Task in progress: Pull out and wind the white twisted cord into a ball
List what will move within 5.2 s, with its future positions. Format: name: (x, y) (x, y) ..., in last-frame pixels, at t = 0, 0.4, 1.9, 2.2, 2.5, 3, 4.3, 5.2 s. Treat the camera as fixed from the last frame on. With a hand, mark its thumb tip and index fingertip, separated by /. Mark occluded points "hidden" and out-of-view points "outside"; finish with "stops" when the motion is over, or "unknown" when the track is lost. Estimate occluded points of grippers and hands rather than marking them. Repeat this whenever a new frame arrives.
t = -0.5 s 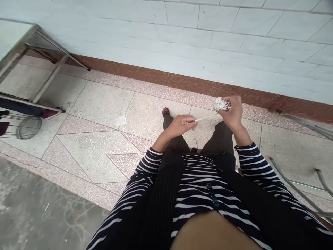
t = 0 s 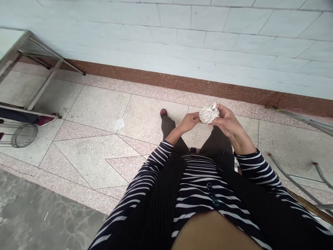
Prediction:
ball of white twisted cord: (209, 115) (216, 104) (210, 118) (215, 103) (202, 122) (216, 107) (205, 127) (206, 124)
left hand: (201, 118)/(203, 119) (196, 133)/(196, 137) (202, 122)/(201, 127) (200, 129)/(195, 135) (202, 115)/(200, 120) (202, 125)/(199, 131) (203, 118)/(202, 122) (203, 115)/(200, 121)

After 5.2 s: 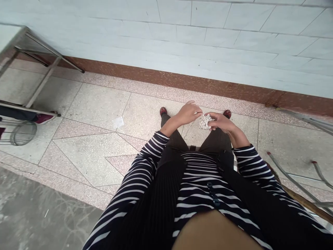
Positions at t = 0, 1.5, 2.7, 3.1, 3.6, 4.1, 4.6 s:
ball of white twisted cord: (206, 122) (277, 61) (239, 79) (221, 89) (260, 68) (235, 80) (239, 79)
left hand: (203, 113)/(200, 119) (195, 121)/(196, 122) (196, 125)/(199, 120) (215, 102)/(214, 110) (197, 120)/(197, 125) (220, 104)/(224, 97) (211, 114)/(211, 119)

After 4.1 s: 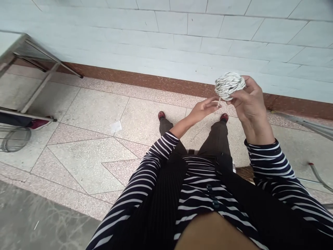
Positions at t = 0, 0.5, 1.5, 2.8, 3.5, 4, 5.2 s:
ball of white twisted cord: (229, 85) (233, 84) (236, 92) (234, 93) (214, 115) (211, 116) (229, 98)
left hand: (217, 108)/(220, 101) (208, 118)/(208, 122) (206, 126)/(203, 132) (202, 128)/(205, 124) (206, 123)/(203, 128) (201, 120)/(201, 125) (195, 126)/(192, 131)
right hand: (227, 91)/(237, 80) (226, 92)/(240, 81) (228, 99)/(238, 90) (230, 98)/(235, 92) (213, 119)/(216, 111) (211, 122)/(211, 109) (224, 105)/(229, 96)

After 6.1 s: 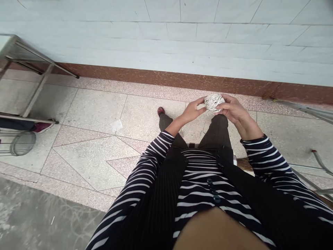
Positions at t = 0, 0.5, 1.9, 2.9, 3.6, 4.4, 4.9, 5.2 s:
ball of white twisted cord: (214, 103) (226, 86) (217, 132) (211, 120) (223, 83) (209, 111) (232, 85) (232, 81)
left hand: (208, 108)/(209, 99) (206, 111)/(204, 117) (198, 121)/(189, 126) (199, 123)/(201, 116) (204, 114)/(202, 120) (203, 103)/(199, 112) (207, 108)/(206, 113) (206, 112)/(206, 109)
right hand: (213, 108)/(215, 100) (222, 92)/(228, 86) (222, 133)/(207, 127) (214, 123)/(209, 115) (218, 90)/(226, 79) (207, 114)/(208, 106) (228, 93)/(230, 80) (229, 86)/(231, 75)

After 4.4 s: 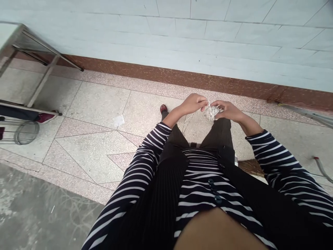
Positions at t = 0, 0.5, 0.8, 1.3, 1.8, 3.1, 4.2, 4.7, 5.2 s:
ball of white twisted cord: (213, 112) (239, 86) (239, 82) (265, 73) (252, 76) (252, 73) (262, 65) (234, 83) (231, 86)
left hand: (208, 103)/(203, 112) (212, 108)/(209, 114) (210, 112)/(209, 109) (197, 113)/(195, 119) (203, 118)/(202, 119) (202, 119)/(200, 123) (195, 119)/(197, 117) (220, 97)/(218, 106) (212, 115)/(210, 121)
right hand: (211, 114)/(213, 106) (235, 94)/(237, 81) (237, 86)/(238, 75) (257, 82)/(264, 73) (249, 83)/(254, 67) (249, 82)/(258, 72) (262, 75)/(276, 52) (234, 87)/(239, 77) unknown

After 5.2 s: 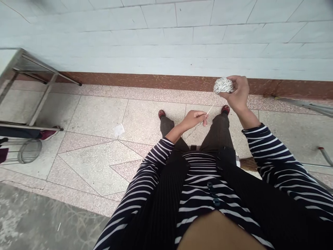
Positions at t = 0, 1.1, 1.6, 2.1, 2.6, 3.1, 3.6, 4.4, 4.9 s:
ball of white twisted cord: (224, 86) (231, 90) (231, 82) (229, 83) (215, 119) (223, 119) (221, 121) (232, 89) (208, 123)
left hand: (208, 116)/(207, 123) (204, 114)/(201, 121) (208, 116)/(207, 118) (204, 120)/(201, 128) (196, 101)/(193, 112) (204, 119)/(199, 125) (210, 116)/(212, 118) (205, 126)/(202, 132) (201, 107)/(199, 111)

